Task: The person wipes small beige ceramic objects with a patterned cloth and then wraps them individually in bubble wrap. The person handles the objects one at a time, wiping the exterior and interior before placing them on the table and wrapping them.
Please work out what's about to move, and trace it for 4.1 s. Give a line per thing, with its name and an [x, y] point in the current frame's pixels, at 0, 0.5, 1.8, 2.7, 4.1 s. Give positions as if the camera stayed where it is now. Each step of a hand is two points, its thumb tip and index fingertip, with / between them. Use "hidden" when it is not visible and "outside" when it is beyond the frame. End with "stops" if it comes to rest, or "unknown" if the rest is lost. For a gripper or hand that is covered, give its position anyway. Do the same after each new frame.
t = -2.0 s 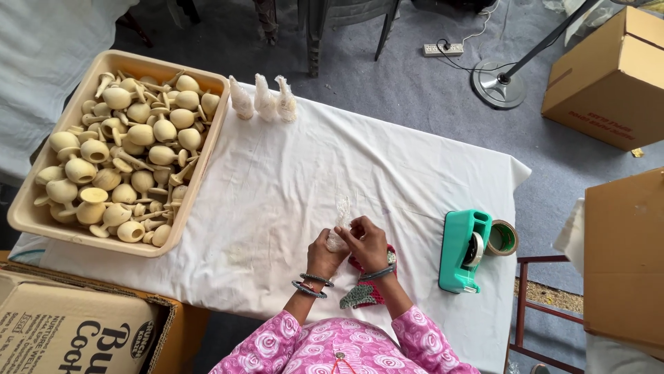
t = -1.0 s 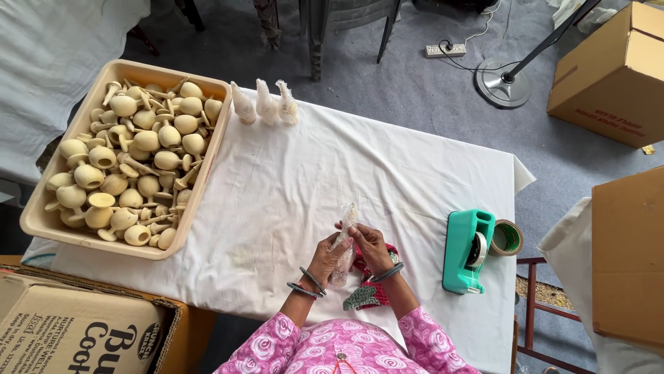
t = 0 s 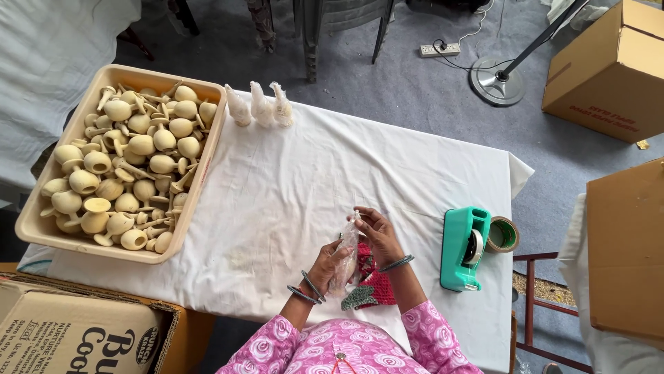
left hand: [350, 247]/[359, 243] [350, 241]/[360, 249] [347, 242]/[357, 247] [336, 226]/[345, 236] [354, 249]/[346, 248]
right hand: [356, 219]/[356, 214] [356, 222]/[350, 220] [354, 226]/[348, 222] [340, 250]/[339, 237] [351, 227]/[358, 234]

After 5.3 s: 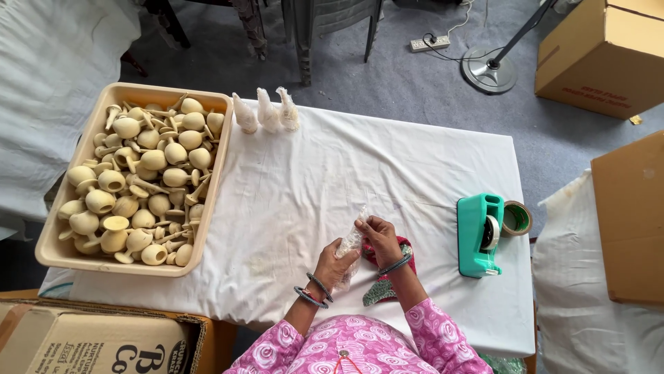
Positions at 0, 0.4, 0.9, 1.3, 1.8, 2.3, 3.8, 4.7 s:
beige ceramic object in bubble wrap: [349, 250] [342, 257] [358, 253] [361, 225] [380, 224] [369, 226] [392, 238] [397, 235]
left hand: [358, 251]/[356, 246] [328, 230]/[354, 244] [363, 235]/[367, 237] [357, 208]/[364, 207] [377, 209]/[378, 213] [378, 216]/[371, 219] [399, 237]/[395, 239] [408, 240]/[395, 237]
right hand: [359, 220]/[358, 226] [354, 225]/[356, 236] [363, 219]/[364, 227] [378, 238]/[381, 220] [376, 265]/[375, 248] [448, 256]/[446, 247] [486, 271]/[483, 273] [451, 245]/[446, 246]

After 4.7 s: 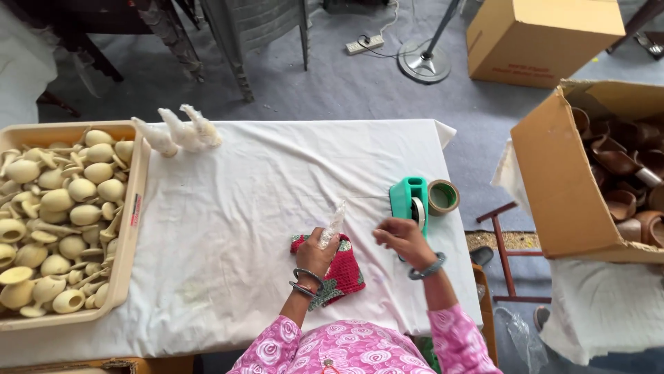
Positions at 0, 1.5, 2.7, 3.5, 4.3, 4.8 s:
beige ceramic object in bubble wrap: [329, 233] [342, 255] [317, 229] [321, 211] [315, 221] [319, 220]
left hand: [339, 235]/[329, 235] [340, 242]/[351, 249] [309, 213]/[313, 212] [326, 224]/[316, 203] [287, 220]/[320, 220] [317, 226]/[328, 224]
right hand: [377, 233]/[375, 236] [354, 220]/[357, 218] [319, 255]/[325, 229] [329, 233]/[333, 218] [325, 222]/[327, 215] [326, 223]/[319, 213]

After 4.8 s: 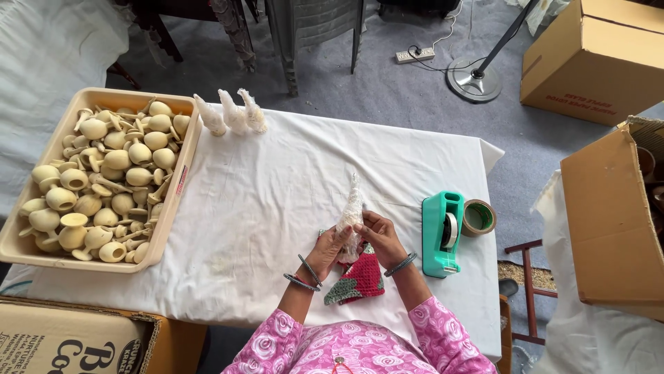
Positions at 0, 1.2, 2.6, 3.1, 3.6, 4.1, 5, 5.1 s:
beige ceramic object in bubble wrap: [351, 221] [349, 225] [323, 220] [322, 223] [322, 223] [330, 224] stops
left hand: [349, 227]/[358, 227] [348, 229]/[357, 228] [338, 218]/[326, 218] [337, 221]/[325, 221] [341, 224]/[325, 218] [349, 228]/[335, 219] [346, 224]/[330, 210] [346, 223]/[330, 209]
right hand: [358, 226]/[351, 215] [361, 217]/[356, 218] [345, 244]/[350, 234] [336, 254]/[339, 243] [346, 243]/[348, 239] [350, 244]/[355, 243] [356, 241]/[356, 238] [356, 244]/[357, 243]

